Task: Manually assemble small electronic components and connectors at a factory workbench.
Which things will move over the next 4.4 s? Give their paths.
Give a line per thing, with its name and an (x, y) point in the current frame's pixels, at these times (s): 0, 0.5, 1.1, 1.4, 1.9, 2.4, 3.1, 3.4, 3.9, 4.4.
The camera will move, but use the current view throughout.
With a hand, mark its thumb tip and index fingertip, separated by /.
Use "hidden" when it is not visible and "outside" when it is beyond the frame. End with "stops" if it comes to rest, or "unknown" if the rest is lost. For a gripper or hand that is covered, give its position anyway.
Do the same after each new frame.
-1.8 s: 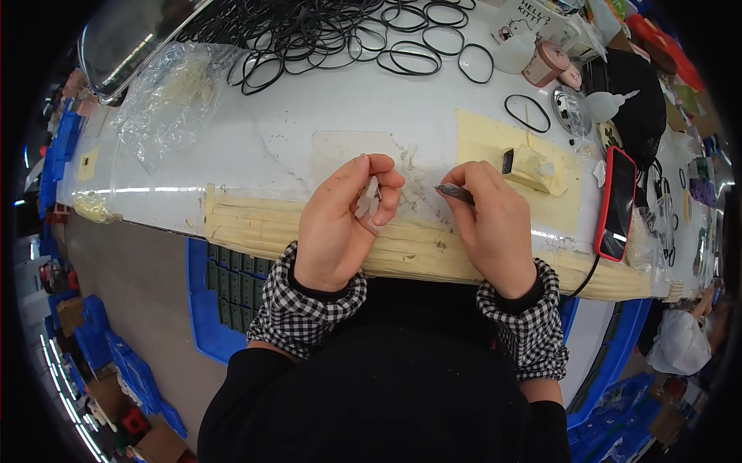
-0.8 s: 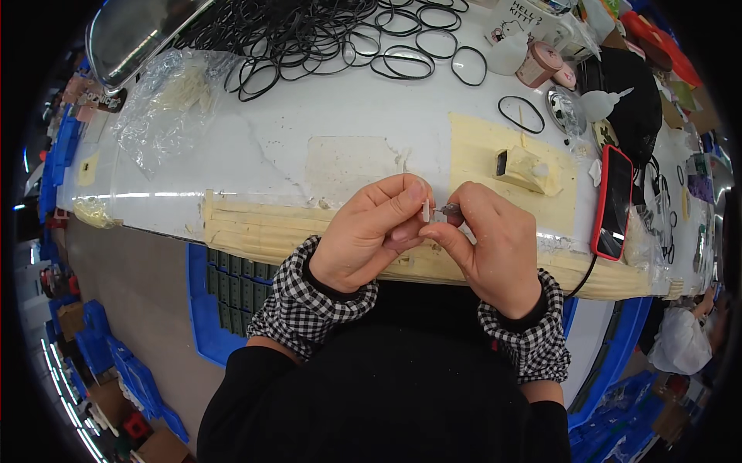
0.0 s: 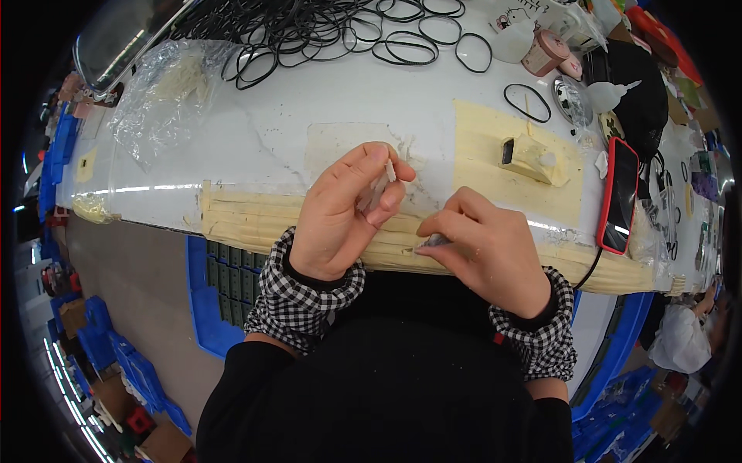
small metal trimming blade: (436, 241) (452, 195) (453, 182) (481, 197) (455, 194) (450, 203) (475, 187) (454, 184) (475, 197) (445, 200)
handful of small white plastic parts: (373, 194) (386, 195) (362, 190) (373, 200) (395, 219) (393, 224) (382, 216) (358, 186) (386, 186) hidden
small white plastic part: hidden hidden hidden (436, 180) (427, 195) (427, 205) (415, 195) hidden hidden hidden
small white plastic part: hidden hidden hidden hidden hidden hidden hidden hidden (428, 186) (423, 202)
left hand: (371, 148)/(396, 161) (374, 150)/(408, 156) (358, 150)/(380, 148) (413, 170)/(439, 171) (411, 170)/(423, 194) (414, 177)/(422, 197) (400, 170)/(407, 193) (352, 150)/(375, 145) (409, 172)/(427, 176) (405, 171)/(418, 199)
right hand: (426, 249)/(444, 239) (439, 186)/(434, 171) (446, 187)/(454, 178) (446, 193)/(455, 189) (421, 218)/(452, 196) (421, 221)/(461, 206) (441, 204)/(471, 193) (447, 193)/(459, 184) (436, 193)/(447, 187) (415, 221)/(453, 204)

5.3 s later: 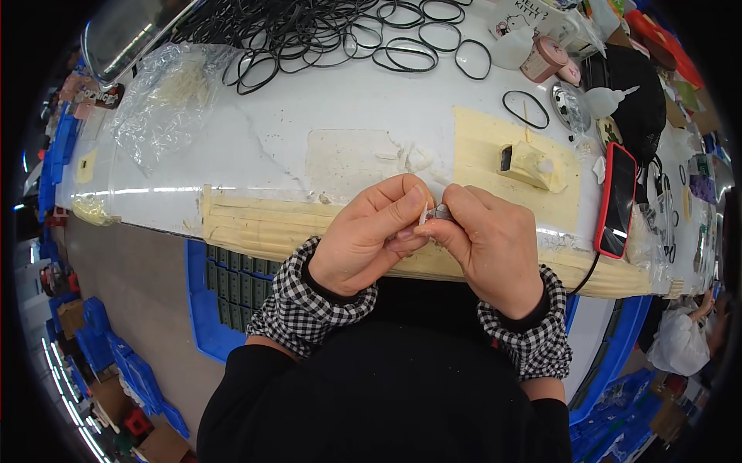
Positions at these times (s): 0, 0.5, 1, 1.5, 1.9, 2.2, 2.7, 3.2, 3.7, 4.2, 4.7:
small metal trimming blade: (442, 213) (441, 212) (490, 182) (453, 186) (460, 204) (447, 206) (445, 209) (444, 208) (482, 183) (464, 186) (451, 201)
handful of small white plastic parts: hidden hidden hidden (374, 199) hidden hidden hidden hidden (376, 206) (380, 206) (390, 230)
small white plastic part: hidden hidden hidden hidden (426, 198) (425, 207) (426, 209) (426, 208) (396, 177) hidden hidden
small white plastic part: hidden hidden hidden hidden hidden hidden hidden hidden hidden (440, 177) (420, 204)
right hand: (417, 230)/(449, 215) (417, 229)/(452, 215) (452, 201)/(488, 195) (456, 193)/(460, 181) (425, 217)/(450, 198) (416, 229)/(453, 212) (416, 226)/(452, 214) (416, 225)/(452, 214) (454, 182)/(477, 183) (445, 188)/(453, 176) (418, 227)/(452, 207)

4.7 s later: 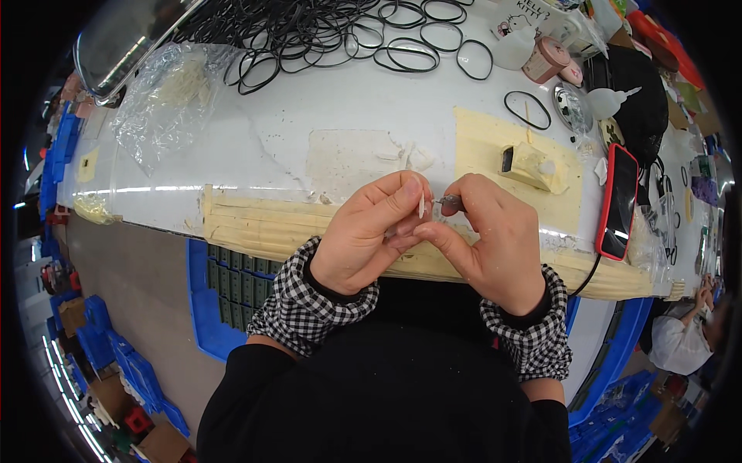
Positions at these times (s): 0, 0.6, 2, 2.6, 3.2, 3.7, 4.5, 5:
small metal trimming blade: (452, 203) (442, 214) (431, 182) (443, 215) (451, 223) (435, 200) (487, 243) (459, 204)
handful of small white plastic parts: (391, 230) hidden hidden hidden hidden (335, 186) (383, 199) hidden
small white plastic part: (421, 205) (425, 215) (380, 176) hidden hidden hidden hidden hidden
small white plastic part: hidden hidden hidden (418, 215) (409, 206) (339, 166) hidden hidden
small white plastic part: hidden hidden hidden hidden hidden hidden (435, 181) (435, 203)
left hand: (412, 176)/(425, 200) (415, 186)/(427, 209) (361, 154)/(375, 172) (410, 186)/(418, 206) (400, 181)/(408, 201) (327, 150)/(345, 146) (418, 174)/(435, 190) (421, 183)/(430, 211)
right hand: (419, 228)/(453, 208) (418, 232)/(453, 217) (447, 188)/(435, 168) (412, 233)/(450, 219) (426, 229)/(449, 216) (458, 193)/(435, 171) (451, 200)/(457, 167) (428, 222)/(467, 207)

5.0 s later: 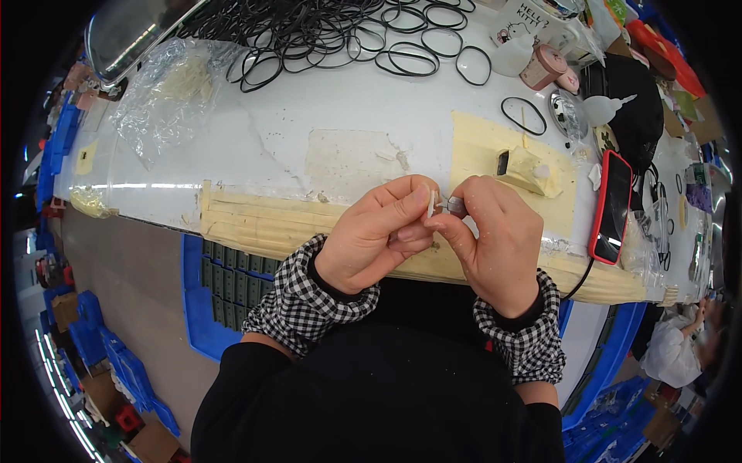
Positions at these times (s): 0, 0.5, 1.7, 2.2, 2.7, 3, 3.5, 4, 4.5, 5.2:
small metal trimming blade: (454, 205) (448, 206) (448, 206) (447, 208) (459, 215) (484, 212) (474, 226) (482, 210) (482, 222) (454, 217)
small white plastic part: (431, 204) (430, 204) (431, 207) (431, 208) (432, 208) (429, 205) (428, 204) (396, 189) hidden hidden
small white plastic part: hidden hidden hidden hidden hidden hidden hidden (466, 197) (457, 190) (433, 219)
left hand: (419, 183)/(426, 211) (417, 185)/(429, 209) (419, 185)/(430, 213) (420, 186)/(430, 210) (420, 190)/(425, 212) (416, 190)/(423, 201) (419, 197)/(418, 204) (386, 175)/(392, 193) (412, 177)/(431, 188) (424, 192)/(429, 219)
right hand: (424, 222)/(463, 208) (422, 223)/(459, 208) (419, 226)/(456, 210) (418, 225)/(455, 209) (425, 226)/(464, 220) (447, 216)/(470, 215) (451, 220)/(452, 211) (475, 210)/(476, 198) (468, 209)/(474, 195) (427, 234)/(465, 220)

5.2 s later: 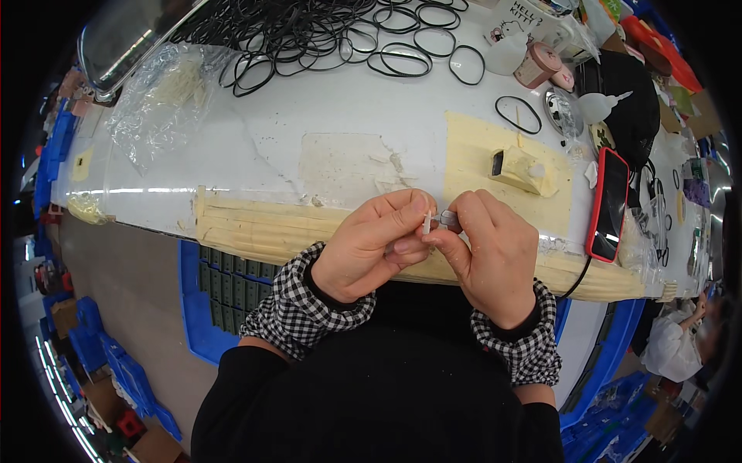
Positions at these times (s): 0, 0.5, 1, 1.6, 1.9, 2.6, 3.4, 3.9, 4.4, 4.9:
small metal trimming blade: (449, 219) (448, 223) (445, 222) (446, 221) (466, 209) (440, 198) (445, 209) (443, 211) (443, 211) (442, 217)
small white plastic part: (427, 222) (426, 225) (423, 227) (422, 226) (401, 202) hidden hidden hidden hidden hidden
left hand: (418, 195)/(423, 222) (417, 198)/(421, 223) (411, 197)/(416, 222) (412, 198)/(415, 221) (386, 180)/(399, 201) (375, 168)/(398, 167) (409, 183)/(420, 209) (411, 186)/(418, 215) (411, 188)/(426, 211) (413, 190)/(427, 210)
right hand: (422, 237)/(459, 222) (422, 237)/(460, 226) (419, 238)/(464, 226) (421, 235)/(461, 224) (437, 218)/(466, 211) (437, 205)/(444, 193) (414, 227)/(449, 208) (411, 229)/(455, 216) stops

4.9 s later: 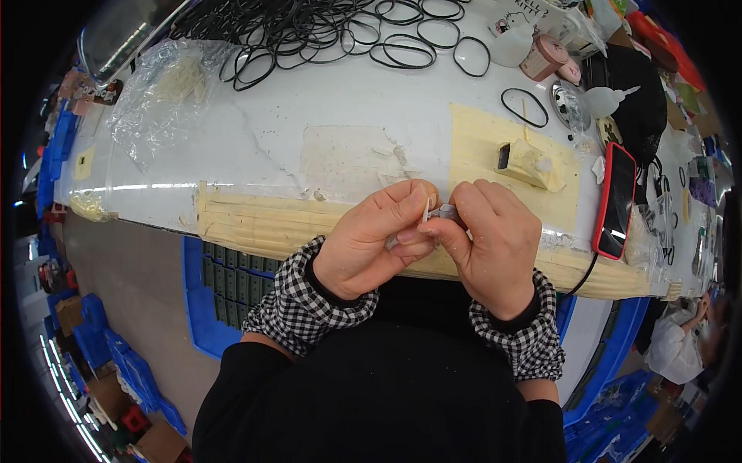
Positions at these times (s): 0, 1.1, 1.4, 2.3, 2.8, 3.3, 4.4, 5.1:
small metal trimming blade: (446, 212) (453, 212) (474, 207) (469, 218) (445, 211) (443, 214) (461, 214) (427, 186)
handful of small white plastic parts: hidden (378, 196) hidden hidden hidden hidden hidden (352, 208)
small white plastic part: hidden (421, 188) (414, 188) (422, 213) (422, 216) (420, 216) (411, 209) (371, 173)
left hand: (417, 184)/(431, 204) (407, 177)/(424, 181) (399, 171)/(419, 179) (407, 180)/(424, 203) (409, 181)/(414, 213) (411, 180)/(418, 211) (402, 176)/(402, 210) (353, 150)/(367, 174)
right hand: (415, 229)/(460, 216) (443, 205)/(446, 191) (447, 203)/(453, 188) (424, 226)/(441, 208) (415, 230)/(459, 211) (415, 229)/(460, 216) (423, 234)/(460, 216) (437, 191)/(429, 172)

